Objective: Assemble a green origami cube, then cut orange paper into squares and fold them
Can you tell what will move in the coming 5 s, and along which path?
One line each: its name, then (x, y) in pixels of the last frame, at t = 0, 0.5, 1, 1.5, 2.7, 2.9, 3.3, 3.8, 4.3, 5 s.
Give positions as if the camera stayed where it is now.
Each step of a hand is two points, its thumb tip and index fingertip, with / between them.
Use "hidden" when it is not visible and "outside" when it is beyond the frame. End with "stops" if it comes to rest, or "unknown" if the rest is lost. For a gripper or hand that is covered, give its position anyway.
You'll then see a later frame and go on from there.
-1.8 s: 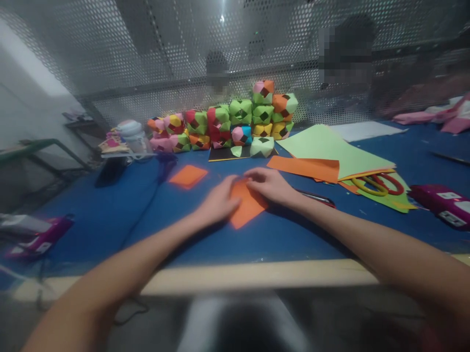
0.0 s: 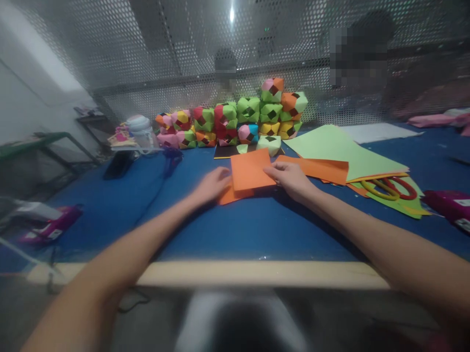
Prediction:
orange paper square: (252, 170) (236, 184) (232, 188) (234, 190) (234, 189) (234, 192) (220, 174) (214, 170) (208, 167) (207, 170)
long orange paper strip: (314, 168) (314, 168) (314, 168) (314, 168) (314, 168) (314, 168) (308, 167) (310, 168) (294, 167) (257, 201)
left hand: (229, 179)/(232, 174) (221, 175)/(221, 170) (215, 186)/(218, 181) (217, 189)/(222, 181) (222, 187)/(221, 177) (222, 189)/(223, 176) (208, 176)/(211, 167) (202, 174)/(204, 163) (197, 171)/(197, 161) (238, 192)/(239, 189)
right hand: (261, 168)/(270, 176) (250, 179)/(249, 184) (251, 193)/(249, 192) (250, 195)/(251, 198) (250, 198)/(253, 198) (250, 199)/(252, 199) (295, 164)/(295, 158) (320, 163)/(318, 165) (304, 159)/(306, 164) (264, 189)/(263, 194)

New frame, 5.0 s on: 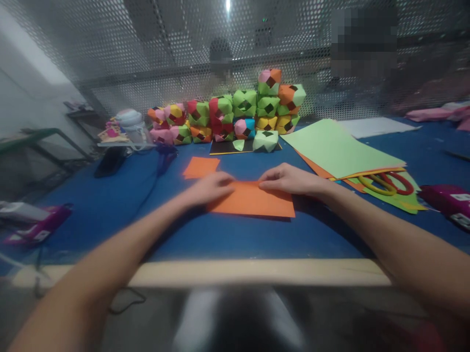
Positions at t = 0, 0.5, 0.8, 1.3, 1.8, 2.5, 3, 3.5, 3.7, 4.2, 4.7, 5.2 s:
long orange paper strip: (251, 199) (240, 170) (246, 181) (252, 185) (261, 223) (265, 201) (260, 162) (252, 181) (250, 198) (265, 200) (260, 203) (268, 210)
left hand: (234, 189)/(234, 186) (229, 178)/(225, 181) (236, 184)/(232, 185) (238, 188)/(233, 188) (241, 183)/(237, 184) (230, 180)/(229, 180) (234, 182)/(230, 175) (222, 179)/(217, 175) (221, 183)/(222, 178) (228, 188)/(229, 177) (224, 187)/(225, 178) (230, 189)/(232, 181)
right hand: (260, 185)/(259, 191) (260, 166)/(264, 167) (260, 168)/(263, 166) (269, 159)/(271, 150) (253, 183)/(248, 168) (256, 179)/(255, 173) (263, 163)/(264, 156) (283, 147)/(286, 133) (257, 172)/(255, 170) (258, 184)/(257, 184) (268, 195)/(255, 183) (256, 186)/(250, 176)

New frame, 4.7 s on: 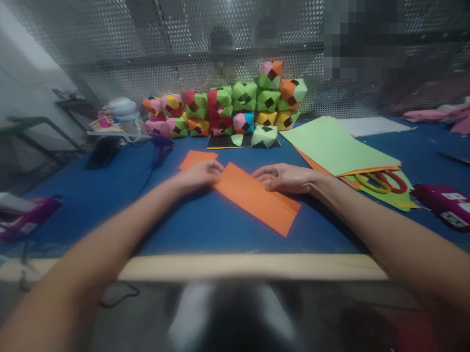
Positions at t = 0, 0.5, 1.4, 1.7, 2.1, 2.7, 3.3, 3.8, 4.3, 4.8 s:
long orange paper strip: (257, 198) (265, 206) (264, 218) (267, 220) (267, 225) stops
left hand: (220, 182)/(222, 172) (226, 184)/(229, 176) (224, 185)/(226, 185) (223, 186)/(225, 188) (223, 187)/(224, 189) (223, 188)/(224, 189) (223, 188)/(223, 189) (228, 185)/(223, 189) (223, 186)/(225, 186) (235, 195)/(235, 197)
right hand: (265, 191)/(253, 178) (253, 181)/(248, 172) (246, 188)/(243, 193) (245, 195)/(242, 197) (244, 201)/(241, 205) (243, 205)/(240, 209) (244, 205)/(241, 211) (243, 205)/(243, 213) (244, 206)/(245, 214) (248, 208)/(246, 216)

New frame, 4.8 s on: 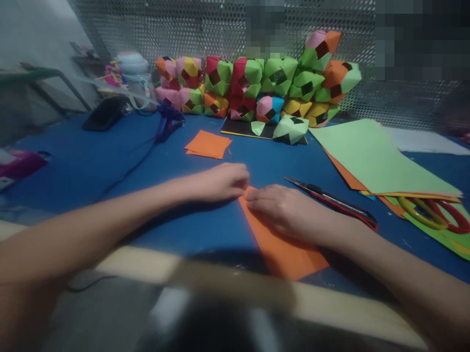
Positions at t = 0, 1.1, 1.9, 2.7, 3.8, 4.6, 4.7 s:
long orange paper strip: (281, 240) (281, 233) (286, 216) (274, 138) (266, 175) (262, 165) (261, 166)
left hand: (244, 191)/(243, 194) (238, 191)/(235, 197) (240, 183)/(250, 180) (250, 175)/(247, 168) (242, 186)/(240, 191) (236, 179)/(230, 183) (236, 181)/(231, 182)
right hand: (258, 210)/(252, 219) (289, 207)/(284, 216) (274, 202)/(267, 178) (267, 162)/(267, 159) (263, 190)/(265, 199) (262, 189)/(279, 199) (264, 189)/(281, 199)

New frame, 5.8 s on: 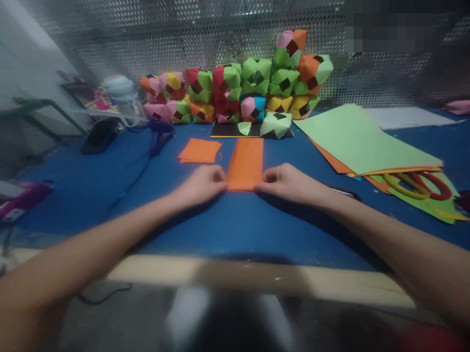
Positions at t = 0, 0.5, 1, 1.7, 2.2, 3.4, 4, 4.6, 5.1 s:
long orange paper strip: (245, 165) (246, 164) (244, 166) (243, 168) (241, 173) (241, 174) (242, 175) (244, 180) (250, 180)
red and black utility knife: (339, 193) (339, 193) (339, 193) (339, 193) (339, 193) hidden (305, 178) (299, 188) (299, 190)
left hand: (227, 185)/(222, 187) (227, 187)/(223, 186) (225, 188)/(222, 184) (224, 190)/(222, 185) (229, 187)/(234, 188) (227, 183)/(228, 185) (227, 184)/(232, 175) (234, 191)/(236, 190) (238, 194)/(237, 194)
right hand: (256, 187)/(271, 192) (256, 186)/(271, 192) (257, 186)/(268, 192) (257, 186)/(264, 192) (257, 186)/(257, 186) unknown

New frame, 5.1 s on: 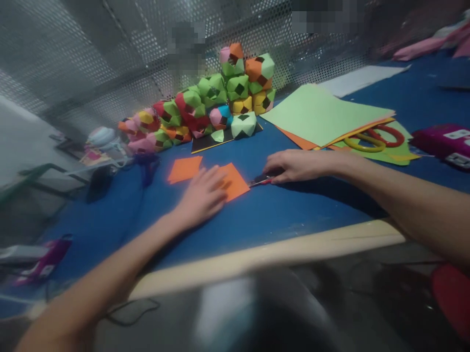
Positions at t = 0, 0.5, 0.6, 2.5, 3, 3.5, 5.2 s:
red and black utility knife: (273, 178) (272, 178) (272, 179) hidden hidden (272, 194) hidden
left hand: (224, 198)/(225, 198) (238, 191)/(235, 188) (239, 190)/(238, 185) (237, 190)/(244, 180) (237, 190)/(244, 181) (237, 189)/(245, 180) (233, 188)/(239, 183)

